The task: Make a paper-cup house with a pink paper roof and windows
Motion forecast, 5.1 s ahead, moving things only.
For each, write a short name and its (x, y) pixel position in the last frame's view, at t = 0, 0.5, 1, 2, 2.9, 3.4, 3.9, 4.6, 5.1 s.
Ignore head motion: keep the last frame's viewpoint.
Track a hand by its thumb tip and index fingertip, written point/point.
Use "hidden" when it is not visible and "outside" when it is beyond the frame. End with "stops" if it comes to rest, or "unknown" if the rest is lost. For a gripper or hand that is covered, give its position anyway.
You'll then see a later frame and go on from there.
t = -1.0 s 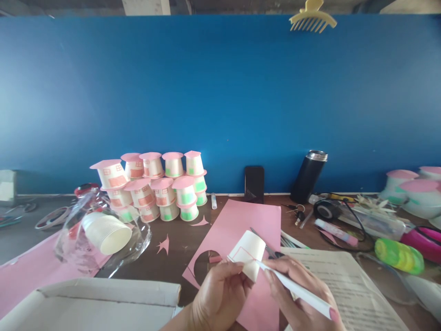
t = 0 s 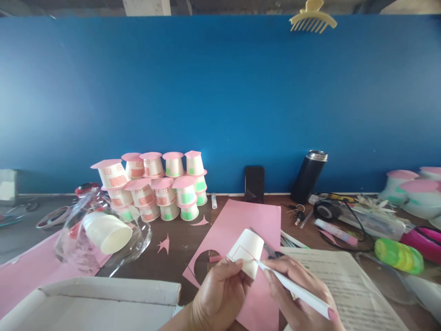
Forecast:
white paper cup with pink door drawing: (247, 252) (246, 252) (245, 251) (244, 250) (245, 249) (243, 247) (252, 252) (252, 249) (260, 259)
white marker with pink end: (295, 288) (294, 290) (293, 290) (291, 296) (290, 300) hidden hidden (297, 290) (305, 286)
left hand: (243, 259)/(245, 253) (243, 258)/(244, 252) (243, 259)/(244, 252) (243, 258)/(243, 249) (243, 260)/(238, 259) (239, 261)/(232, 256) (248, 260)/(243, 257) (257, 264)/(255, 262) (263, 273)/(262, 265)
right hand: (271, 275)/(265, 266) (270, 277)/(263, 266) (268, 277)/(263, 268) (266, 284)/(260, 274) (264, 287)/(259, 282) unknown

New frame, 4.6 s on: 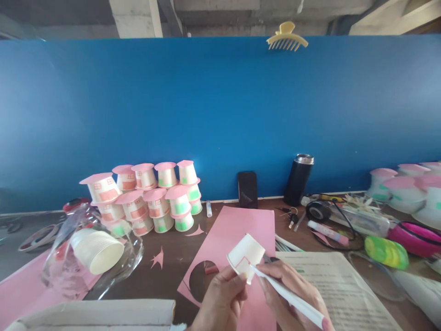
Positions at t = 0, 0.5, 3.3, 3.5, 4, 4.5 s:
white paper cup with pink door drawing: (246, 257) (254, 267) (242, 254) stops
white marker with pink end: (289, 297) (297, 291) (292, 299) (295, 297) (291, 298) (290, 298)
left hand: (251, 273)/(250, 271) (257, 281)/(257, 273) (245, 272)/(243, 275) (245, 270)/(241, 276) (246, 271)/(243, 279) (246, 271)/(243, 279)
right hand: (266, 283)/(259, 272) (277, 271)/(271, 250) (268, 286)/(262, 274) (267, 285)/(262, 276) (265, 286)/(260, 281) (264, 286)/(259, 282)

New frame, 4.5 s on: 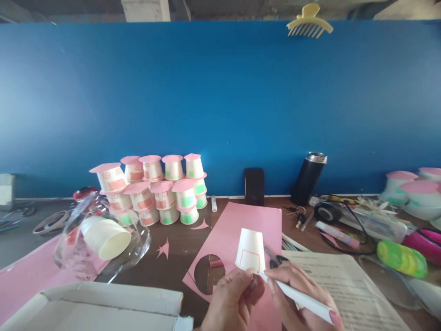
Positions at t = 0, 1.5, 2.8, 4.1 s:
white marker with pink end: (300, 298) (305, 290) (301, 295) (304, 288)
right hand: (272, 284)/(267, 279) (277, 277)/(271, 267) (275, 283)/(269, 280) (278, 275)/(273, 268)

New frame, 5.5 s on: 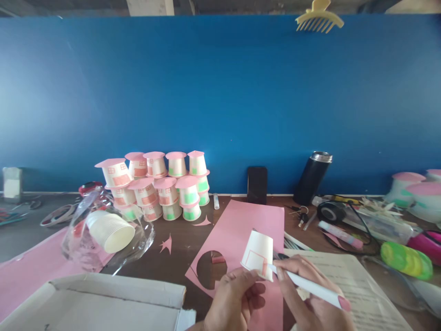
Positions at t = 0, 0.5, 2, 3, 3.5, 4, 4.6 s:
left hand: (260, 268)/(258, 271) (260, 269)/(258, 272) (263, 269)/(262, 279) stops
right hand: (281, 274)/(276, 268) (281, 270)/(277, 266) (280, 273)/(275, 266) (279, 274)/(274, 271) (277, 280)/(271, 277) (277, 277)/(271, 273) (279, 271)/(275, 267)

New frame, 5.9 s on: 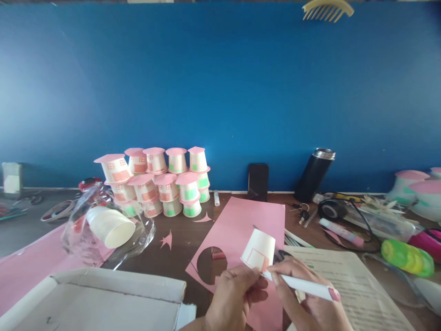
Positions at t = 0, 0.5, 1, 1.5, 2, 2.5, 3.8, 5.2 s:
right hand: (277, 276)/(270, 275) (279, 271)/(272, 269) (279, 266)/(276, 262) (280, 268)/(274, 264) (276, 276)/(268, 274) (280, 267)/(275, 264) (279, 272)/(272, 269) (277, 274)/(271, 276)

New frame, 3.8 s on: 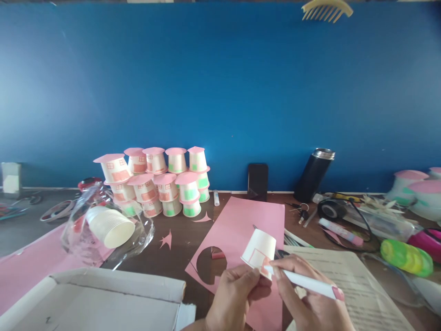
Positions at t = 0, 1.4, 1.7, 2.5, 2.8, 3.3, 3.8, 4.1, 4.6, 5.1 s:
left hand: (261, 264)/(268, 276) (262, 266)/(271, 277) (263, 266)/(270, 278) (263, 267)/(269, 281) (263, 267)/(272, 282) (263, 266)/(272, 279) (263, 267)/(269, 282) (264, 268)/(270, 282) (264, 268)/(271, 284) (267, 268)/(271, 287)

